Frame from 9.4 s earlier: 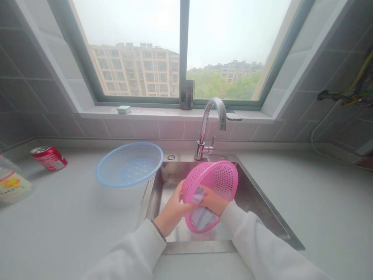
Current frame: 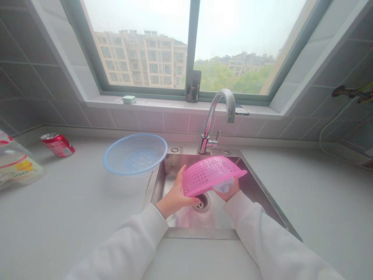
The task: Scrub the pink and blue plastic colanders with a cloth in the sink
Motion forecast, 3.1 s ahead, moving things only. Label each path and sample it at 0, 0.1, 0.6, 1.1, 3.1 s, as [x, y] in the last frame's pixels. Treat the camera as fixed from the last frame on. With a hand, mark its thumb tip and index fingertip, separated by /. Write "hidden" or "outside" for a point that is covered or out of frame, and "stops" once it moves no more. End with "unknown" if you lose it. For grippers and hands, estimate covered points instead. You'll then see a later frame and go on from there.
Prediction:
pale lavender cloth: [224, 186] [225, 187] [215, 192] [207, 196] [206, 198]
left hand: [201, 202]/[184, 165] [200, 204]/[186, 167] [205, 208]/[196, 176] [200, 200]/[192, 172] [200, 199]/[190, 173]

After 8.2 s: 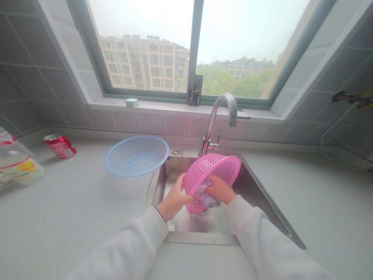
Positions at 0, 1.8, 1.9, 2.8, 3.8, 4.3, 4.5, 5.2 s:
pale lavender cloth: [206, 196] [207, 198] [207, 198] [207, 191] [204, 206] [202, 210] [204, 204] [202, 201]

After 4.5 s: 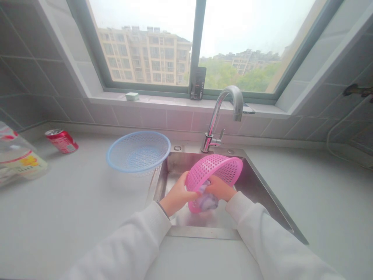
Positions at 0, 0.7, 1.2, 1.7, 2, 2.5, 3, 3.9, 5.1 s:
pale lavender cloth: [206, 200] [205, 196] [212, 184] [207, 178] [206, 201] [218, 170] [206, 201] [212, 197] [209, 198]
left hand: [202, 195]/[197, 174] [202, 193]/[197, 174] [203, 193]/[196, 172] [202, 190]/[196, 177] [201, 187]/[195, 175] [205, 200]/[195, 169] [204, 196]/[193, 167] [204, 196]/[195, 165] [203, 200]/[197, 167]
right hand: [203, 190]/[196, 183] [199, 189]/[193, 183] [214, 177]/[211, 172] [206, 176]/[207, 168] [204, 191]/[198, 186] [217, 166]/[220, 161] [200, 193]/[192, 186] [209, 189]/[200, 181] [200, 184]/[195, 176]

